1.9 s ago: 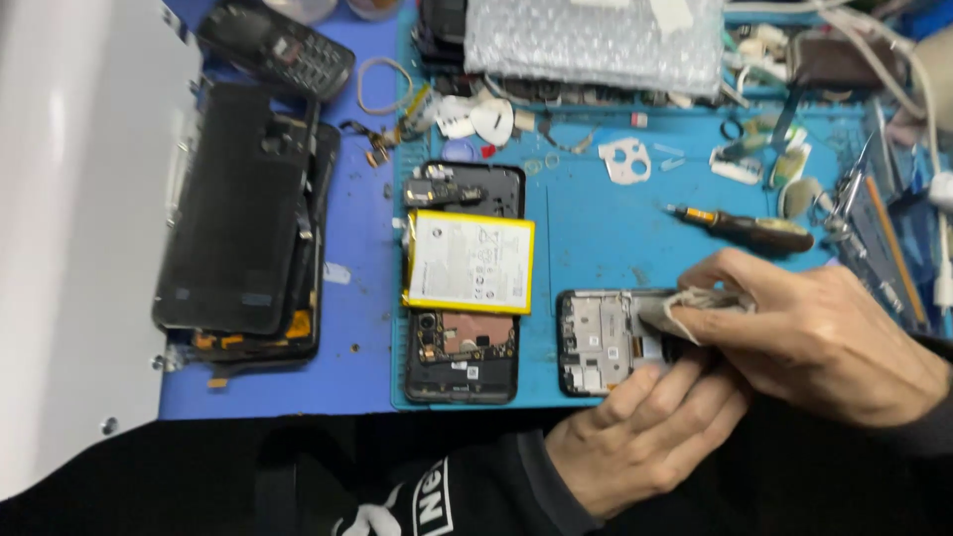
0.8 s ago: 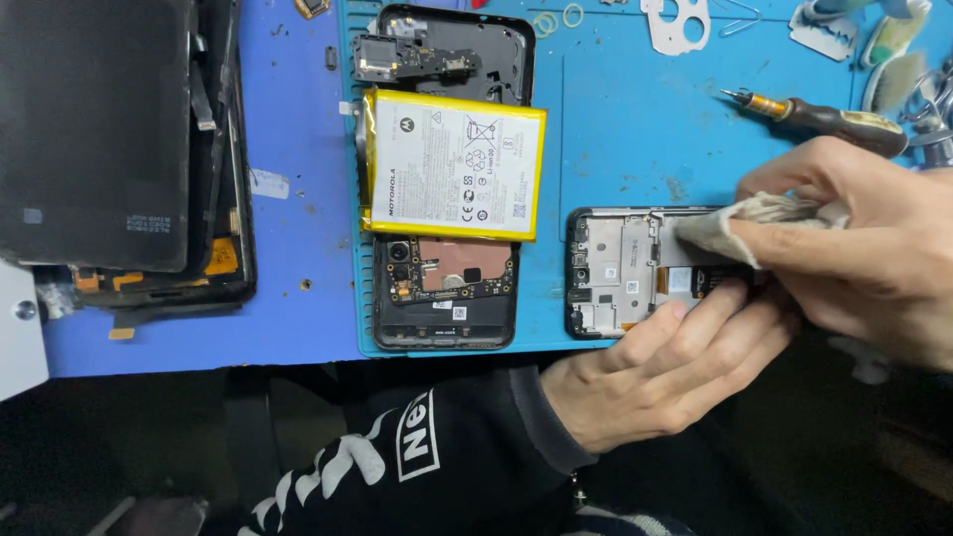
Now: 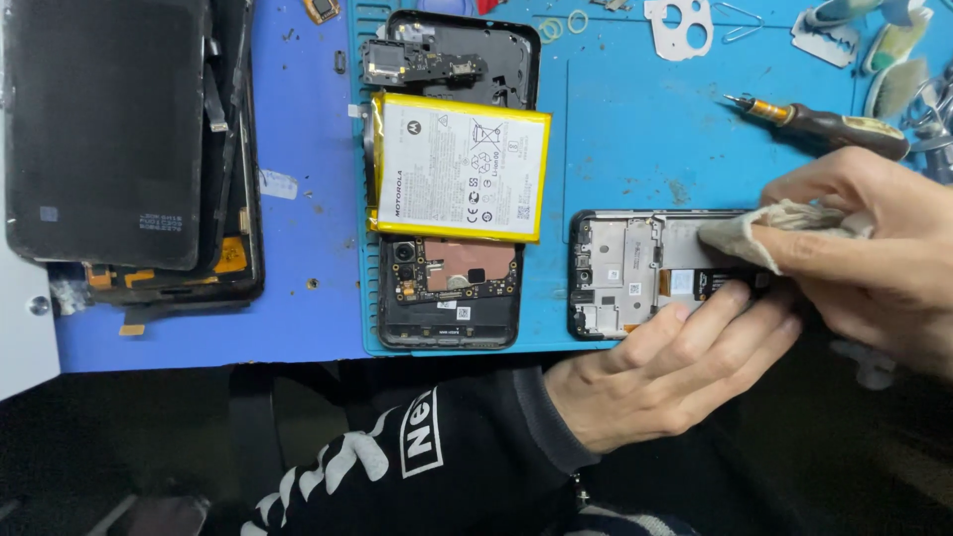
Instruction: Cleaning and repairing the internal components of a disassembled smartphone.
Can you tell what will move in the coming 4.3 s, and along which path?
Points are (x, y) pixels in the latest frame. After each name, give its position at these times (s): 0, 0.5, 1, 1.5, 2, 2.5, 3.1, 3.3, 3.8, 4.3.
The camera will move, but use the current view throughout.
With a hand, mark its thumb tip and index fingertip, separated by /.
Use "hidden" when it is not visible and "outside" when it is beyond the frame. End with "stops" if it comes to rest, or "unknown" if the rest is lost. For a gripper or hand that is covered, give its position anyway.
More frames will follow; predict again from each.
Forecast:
stained whitish cleaning cloth: (759, 231) (770, 231) (744, 232) (732, 231) (727, 234) (728, 232) (740, 238) (722, 227) (736, 231) (746, 227)
right hand: (779, 259)/(741, 230) (792, 260)/(749, 231) (773, 266)/(732, 235) (759, 254)/(720, 232) (763, 265)/(717, 233) (766, 265)/(721, 235) (751, 262)/(720, 241) (755, 262)/(712, 235) (772, 257)/(727, 235) (774, 254)/(742, 231)

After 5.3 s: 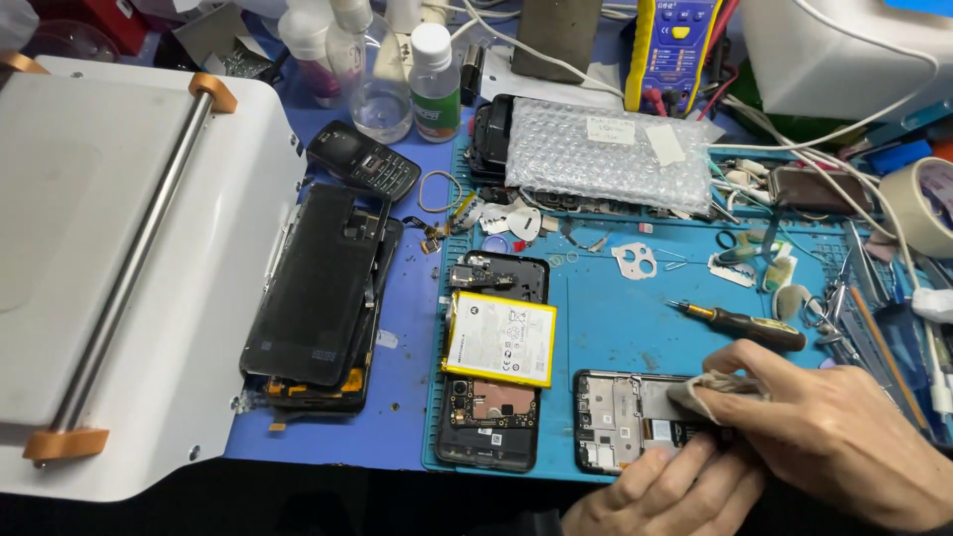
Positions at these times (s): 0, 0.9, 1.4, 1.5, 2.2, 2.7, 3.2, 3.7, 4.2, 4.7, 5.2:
left hand: (727, 497)/(751, 471) (704, 504)/(733, 465) (705, 506)/(733, 463) (701, 505)/(726, 465) (702, 514)/(729, 465) (701, 509)/(727, 466) (699, 506)/(724, 463) (718, 510)/(747, 459) (720, 483)/(752, 468) (717, 493)/(752, 472) (722, 498)/(752, 470)
right hand: (752, 436)/(702, 395) (731, 418)/(697, 387) (742, 422)/(704, 398) (731, 421)/(687, 393) (744, 421)/(704, 398) (737, 417)/(699, 397) (736, 415)/(692, 392) (761, 430)/(712, 395) (745, 431)/(693, 391) (738, 430)/(686, 392) (734, 431)/(672, 387)

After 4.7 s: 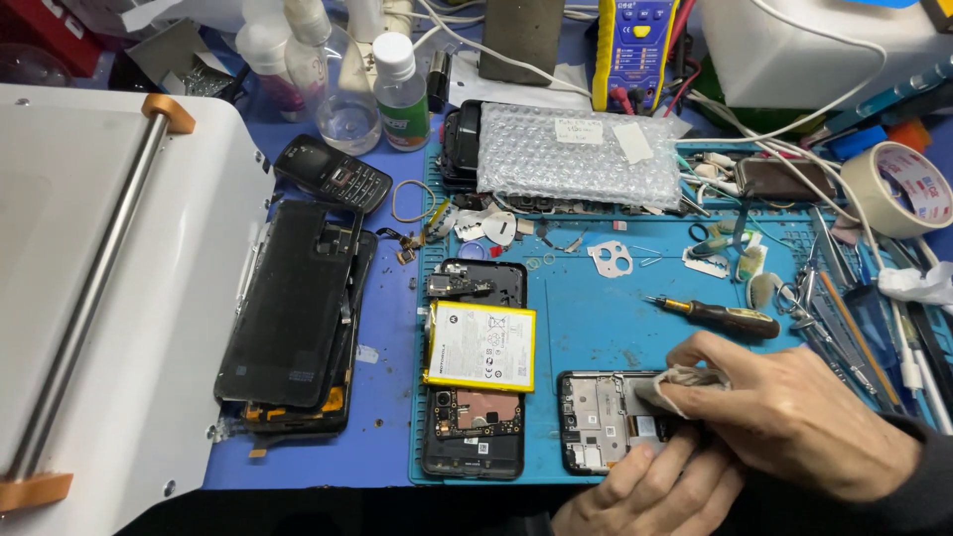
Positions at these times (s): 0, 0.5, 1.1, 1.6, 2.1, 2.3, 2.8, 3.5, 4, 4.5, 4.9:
left hand: (699, 487)/(729, 464) (703, 492)/(730, 462) (704, 494)/(731, 462) (702, 492)/(726, 458) (706, 499)/(722, 465) (692, 505)/(719, 463) (683, 494)/(709, 453) stops
right hand: (716, 423)/(663, 388) (712, 424)/(650, 385) (728, 430)/(670, 393) (704, 427)/(662, 395) (722, 427)/(667, 385) (706, 424)/(646, 380) (697, 416)/(658, 386) (717, 436)/(668, 398) (716, 439)/(667, 395) (706, 434)/(666, 390) (705, 438)/(657, 392)

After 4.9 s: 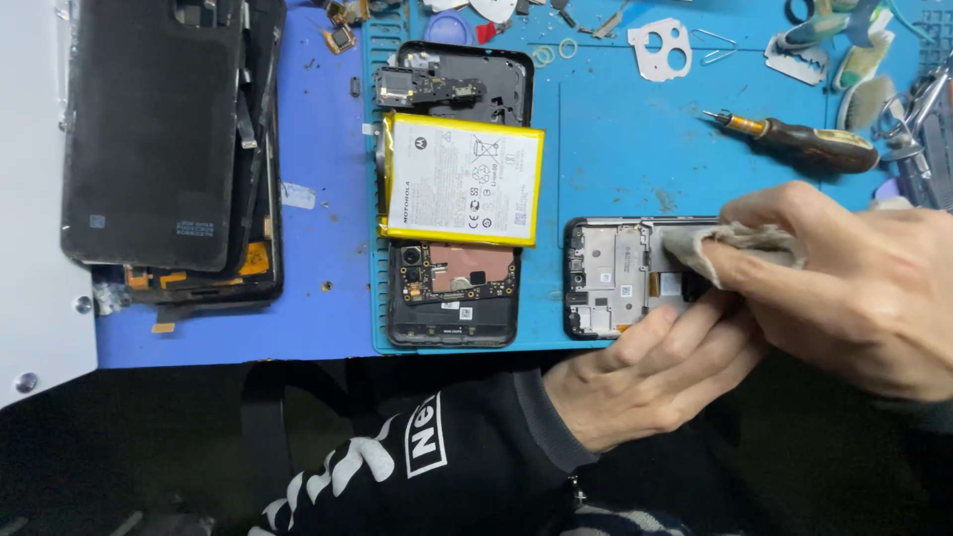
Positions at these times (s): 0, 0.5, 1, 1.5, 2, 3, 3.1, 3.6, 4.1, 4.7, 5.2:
stained whitish cleaning cloth: (716, 246) (727, 248) (735, 246) (718, 236) (711, 234) (726, 230) (709, 233) (704, 225) (713, 234) (714, 239) (708, 232)
left hand: (714, 364)/(752, 321) (713, 364)/(749, 323) (718, 368)/(755, 321) (714, 360)/(758, 317) (714, 363)/(758, 318) (734, 369)/(783, 322) (741, 372)/(784, 328) (736, 364)/(776, 329) (734, 378)/(777, 332) (716, 363)/(767, 319) (712, 365)/(764, 318)
right hand: (750, 297)/(702, 242) (772, 299)/(724, 247) (772, 286)/(724, 245) (747, 274)/(708, 234) (743, 270)/(696, 233) (770, 270)/(719, 231) (749, 273)/(695, 241) (742, 273)/(682, 231) (758, 280)/(692, 234) (752, 279)/(712, 234) (745, 262)/(693, 228)

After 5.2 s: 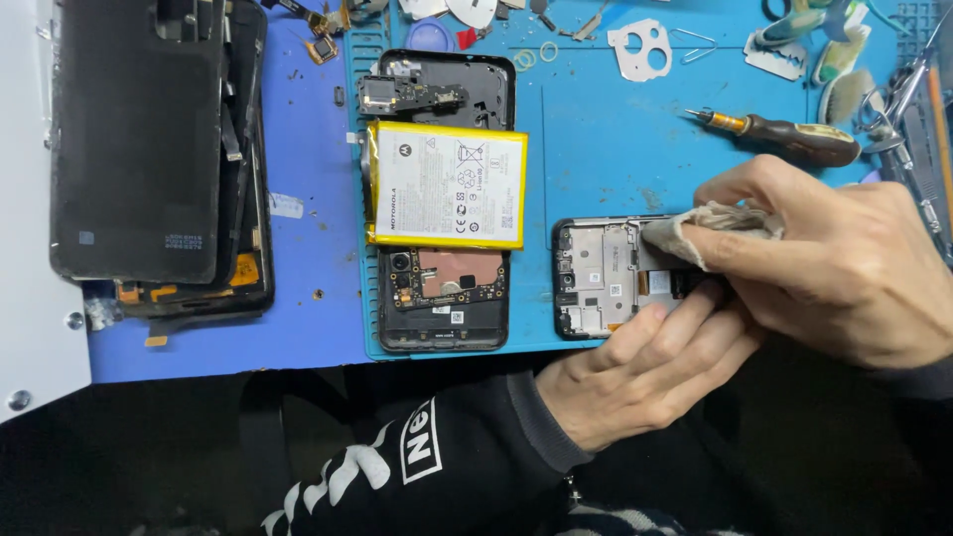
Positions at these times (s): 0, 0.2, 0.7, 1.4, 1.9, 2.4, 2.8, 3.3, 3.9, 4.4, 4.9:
stained whitish cleaning cloth: (695, 231) (714, 232) (734, 235) (700, 235) (697, 234) (707, 236) (706, 235) (698, 236) (704, 236) (695, 236) (705, 235)
right hand: (732, 260)/(680, 227) (747, 262)/(704, 225) (751, 265)/(725, 230) (732, 268)/(689, 234) (729, 268)/(685, 233) (741, 267)/(696, 235) (742, 269)/(695, 234) (729, 271)/(681, 233) (736, 276)/(693, 235) (716, 279)/(678, 236) (730, 267)/(689, 235)

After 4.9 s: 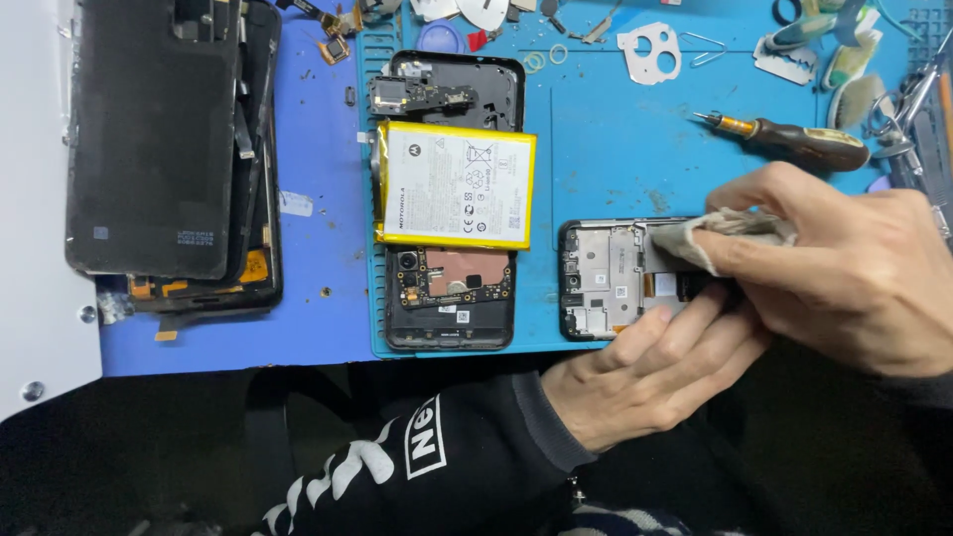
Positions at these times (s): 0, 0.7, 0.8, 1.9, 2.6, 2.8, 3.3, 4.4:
left hand: (709, 365)/(748, 320) (709, 362)/(753, 317) (709, 365)/(746, 319) (710, 362)/(750, 316) (731, 342)/(769, 326) (727, 354)/(767, 325) (727, 361)/(765, 325) (736, 361)/(772, 322)
right hand: (732, 267)/(691, 235) (752, 269)/(706, 233) (747, 278)/(699, 240) (749, 274)/(694, 241) (758, 279)/(705, 236) (740, 281)/(676, 229) (742, 291)/(683, 237) (746, 286)/(689, 243)

